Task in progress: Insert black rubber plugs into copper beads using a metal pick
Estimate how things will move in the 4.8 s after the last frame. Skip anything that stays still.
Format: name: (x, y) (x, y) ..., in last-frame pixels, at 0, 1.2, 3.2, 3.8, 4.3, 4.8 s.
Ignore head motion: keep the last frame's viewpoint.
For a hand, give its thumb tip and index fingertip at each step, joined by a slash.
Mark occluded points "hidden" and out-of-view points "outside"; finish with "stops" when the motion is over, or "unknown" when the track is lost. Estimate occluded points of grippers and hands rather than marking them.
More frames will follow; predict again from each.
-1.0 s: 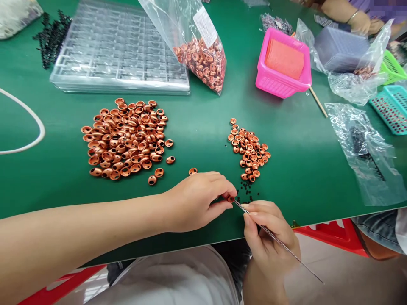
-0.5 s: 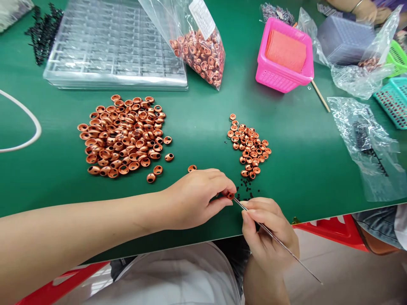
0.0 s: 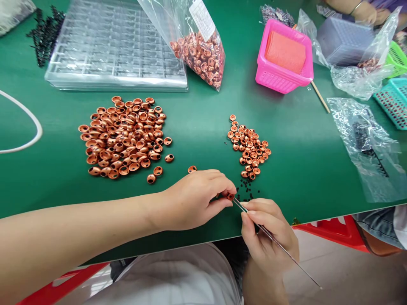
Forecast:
metal tweezers (pick): (277, 243) (279, 239) (296, 233) (303, 240) (301, 241) (298, 240)
small pile of copper beads: (249, 148) (249, 148) (249, 148) (247, 143) (245, 146) (235, 147)
left hand: (231, 200)/(232, 199) (232, 198)/(232, 203) (172, 163)/(178, 159) (267, 181)/(266, 178) (243, 155)/(245, 155) (261, 127)/(261, 128)
right hand: (245, 215)/(248, 217) (246, 216)/(249, 217) (265, 217)/(275, 221) (275, 222)/(284, 226) (272, 224)/(284, 227) (269, 223)/(282, 227)

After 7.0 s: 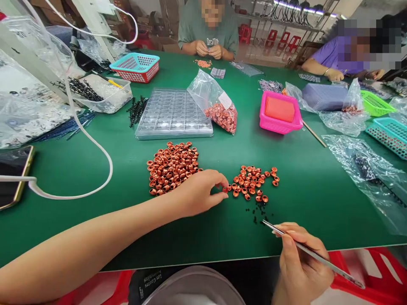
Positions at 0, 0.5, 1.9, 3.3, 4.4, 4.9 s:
metal tweezers (pick): (312, 253) (304, 235) (314, 238) (308, 237) (289, 250) (287, 253)
copper bead: (225, 189) (242, 211) (242, 216) stops
left hand: (225, 197)/(227, 193) (243, 213)/(249, 214) (246, 219)/(242, 218) (247, 219)/(243, 218) (246, 221)/(244, 217) (246, 217)/(251, 215)
right hand: (283, 233)/(290, 236) (277, 225)/(282, 221) (287, 226)/(290, 225) (282, 225)/(284, 224) (260, 233)/(263, 230) (258, 232)/(259, 229)

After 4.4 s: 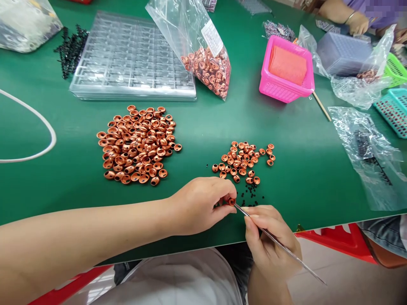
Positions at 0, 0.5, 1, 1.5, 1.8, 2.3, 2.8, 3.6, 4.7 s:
metal tweezers (pick): (280, 243) (276, 247) (276, 247) (276, 249) (276, 249) (278, 248) (277, 246) (267, 252) (288, 272)
left hand: (233, 207)/(231, 204) (233, 204)/(239, 201) (230, 201)/(237, 200) (233, 201)/(236, 202) (233, 202)/(236, 201) (231, 202)/(236, 201) (233, 201)/(236, 202) (230, 200)/(232, 201) (235, 211)/(240, 213)
right hand: (247, 221)/(251, 221) (245, 220)/(246, 221) (246, 220)/(248, 220) (245, 221)/(248, 222) (246, 221)/(248, 222) (248, 220)/(251, 221) (246, 220)/(248, 221) (240, 222)/(240, 220) (265, 236)/(261, 227)

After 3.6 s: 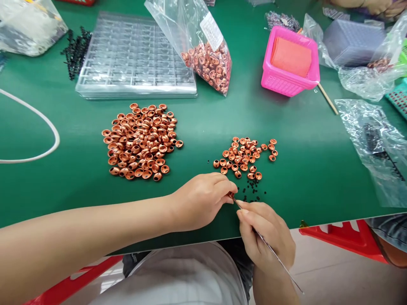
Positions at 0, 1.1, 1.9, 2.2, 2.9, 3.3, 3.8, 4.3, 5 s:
metal tweezers (pick): (268, 246) (289, 265) (253, 252) (252, 251) (253, 253) (252, 252) (255, 254) (253, 252) (255, 248)
copper bead: (231, 196) (236, 202) (234, 215) (233, 215) (234, 217) (234, 216) (234, 218) (234, 217) (235, 211)
left hand: (231, 195)/(234, 196) (235, 206)/(241, 207) (235, 216)/(241, 222) (235, 217)/(240, 223) (234, 217)/(240, 224) (234, 217)/(239, 223) (235, 218)/(241, 226) (233, 219)/(239, 226) (234, 214)/(239, 214)
right hand: (241, 217)/(240, 215) (266, 230)/(261, 221) (250, 233)/(234, 219) (249, 234)/(233, 221) (246, 233)/(231, 222) (245, 233)/(231, 221) (244, 233)/(232, 227) (244, 233)/(232, 225) (244, 222)/(236, 219)

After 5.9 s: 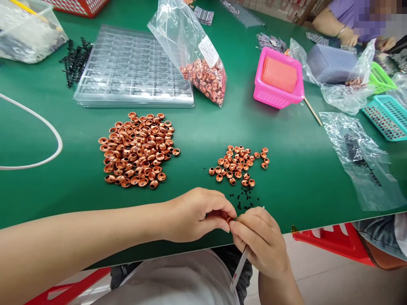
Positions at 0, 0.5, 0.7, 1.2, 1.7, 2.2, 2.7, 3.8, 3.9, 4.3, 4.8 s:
metal tweezers (pick): (247, 250) (245, 255) (245, 255) (243, 248) (277, 254) (272, 254) (248, 248) (246, 254) stops
right hand: (235, 229)/(227, 227) (235, 232)/(225, 228) (234, 232)/(225, 226) (234, 227)/(225, 226) (252, 220)/(255, 219) (251, 219)/(251, 219) (238, 226)/(232, 223) (239, 239)/(224, 230) (240, 239)/(223, 229) stops

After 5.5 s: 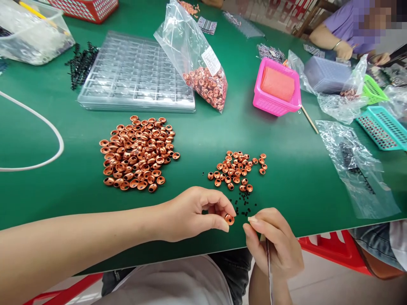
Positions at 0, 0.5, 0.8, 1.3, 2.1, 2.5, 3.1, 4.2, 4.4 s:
metal tweezers (pick): (269, 261) (271, 261) (271, 262) (269, 259) (247, 250) (243, 247) (242, 251) (243, 257) (242, 256)
left hand: (232, 228)/(231, 222) (232, 228)/(231, 222) (233, 228)/(230, 222) (232, 225)/(231, 215) (228, 220)/(230, 217) (227, 219)/(231, 217) (228, 220)/(232, 221) (226, 223)/(230, 231) (226, 222)/(230, 228)
right hand: (250, 223)/(250, 222) (252, 223)/(250, 222) (252, 223)/(250, 223) (250, 223)/(248, 220) (236, 225)/(230, 221) (234, 226)/(226, 219) (233, 234)/(226, 220) (232, 235)/(223, 228) (232, 231)/(224, 226)

